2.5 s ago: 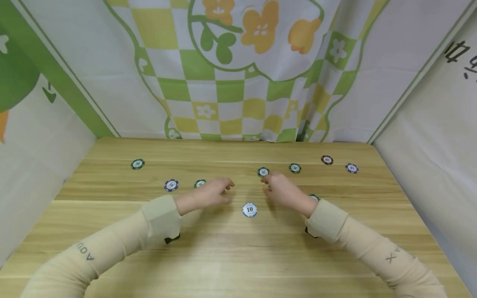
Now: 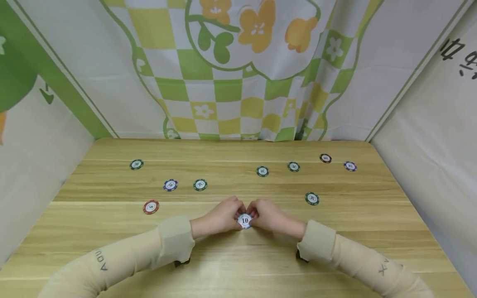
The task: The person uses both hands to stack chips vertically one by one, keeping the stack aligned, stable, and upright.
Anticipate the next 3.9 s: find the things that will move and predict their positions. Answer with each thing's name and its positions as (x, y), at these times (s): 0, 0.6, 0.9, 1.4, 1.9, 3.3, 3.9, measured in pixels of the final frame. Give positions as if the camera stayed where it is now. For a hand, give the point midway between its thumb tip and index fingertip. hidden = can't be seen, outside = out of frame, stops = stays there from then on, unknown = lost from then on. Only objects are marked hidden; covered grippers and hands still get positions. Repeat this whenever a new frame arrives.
right hand: (242, 217) (253, 221) (257, 220) (269, 210) (282, 198) (300, 195) (299, 198)

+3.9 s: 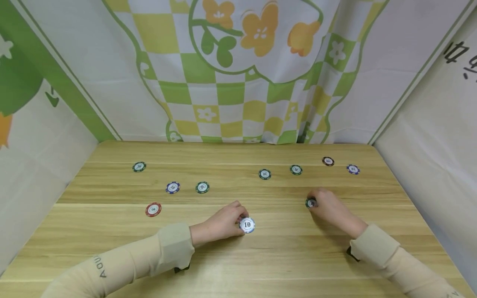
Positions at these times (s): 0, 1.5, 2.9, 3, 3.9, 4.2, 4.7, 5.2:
green 20 poker chip: (311, 203) (287, 220) (256, 222) (255, 222) (249, 224) stops
right hand: (301, 201) (280, 213) (253, 216) (251, 217) (246, 218) (245, 219) (246, 218) (253, 197)

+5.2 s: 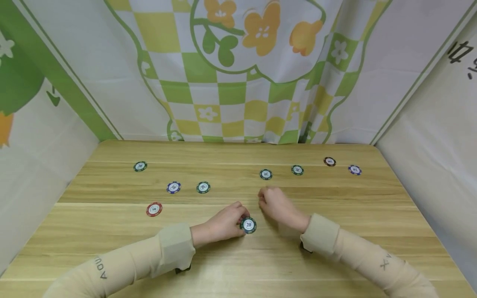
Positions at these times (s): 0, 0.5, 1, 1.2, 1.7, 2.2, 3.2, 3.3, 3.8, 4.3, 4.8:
green 20 poker chip: (266, 175) (266, 175) hidden hidden hidden (271, 184) (276, 200) (275, 202) (268, 211) (260, 216) (257, 219)
right hand: (254, 198) (255, 182) (255, 175) (255, 175) (258, 177) (261, 185) (267, 195) (268, 196) (262, 204) (256, 210) (254, 213)

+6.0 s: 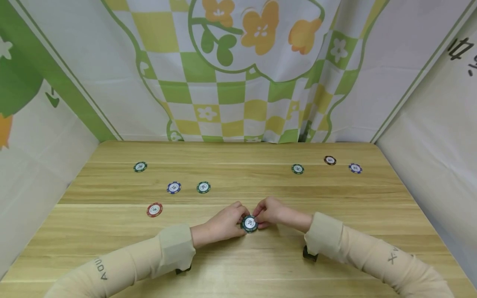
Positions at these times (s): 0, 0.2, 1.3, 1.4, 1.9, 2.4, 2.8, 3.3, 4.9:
green 20 poker chip: (298, 169) (298, 169) (298, 169) (298, 169) (298, 169) (295, 170) (293, 170) (293, 173) (289, 195)
right hand: (248, 217) (247, 218) (261, 195) (263, 193) (271, 179) (282, 169) (285, 169) (286, 173) (281, 189)

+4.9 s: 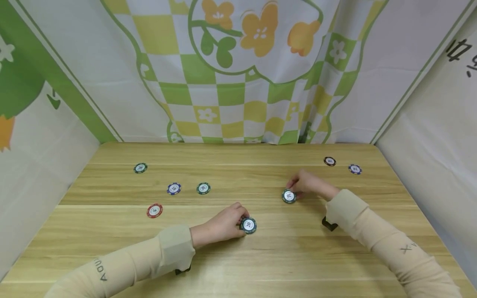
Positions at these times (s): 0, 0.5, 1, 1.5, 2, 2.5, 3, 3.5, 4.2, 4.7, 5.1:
green 20 poker chip: (289, 195) (279, 199) (268, 205) (259, 215) (254, 221) (250, 223) stops
right hand: (281, 190) (275, 193) (263, 200) (255, 209) (251, 214) (248, 216) (246, 218) (246, 218) (265, 191) (284, 177) (297, 167)

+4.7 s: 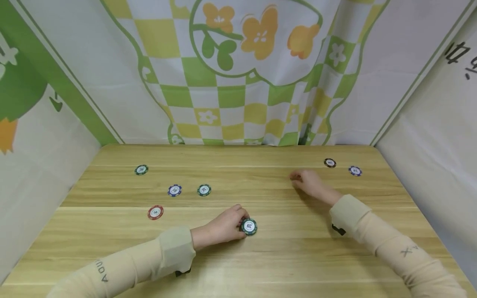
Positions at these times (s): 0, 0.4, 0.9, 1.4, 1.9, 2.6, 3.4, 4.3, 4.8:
dark brown poker chip: (329, 163) (329, 163) (328, 163) (327, 162) (326, 165) (324, 173) (318, 190) (292, 199) (278, 207)
right hand: (284, 178) (297, 169) (312, 163) (320, 162) (318, 166) (315, 174) (309, 184) (286, 194) (273, 200)

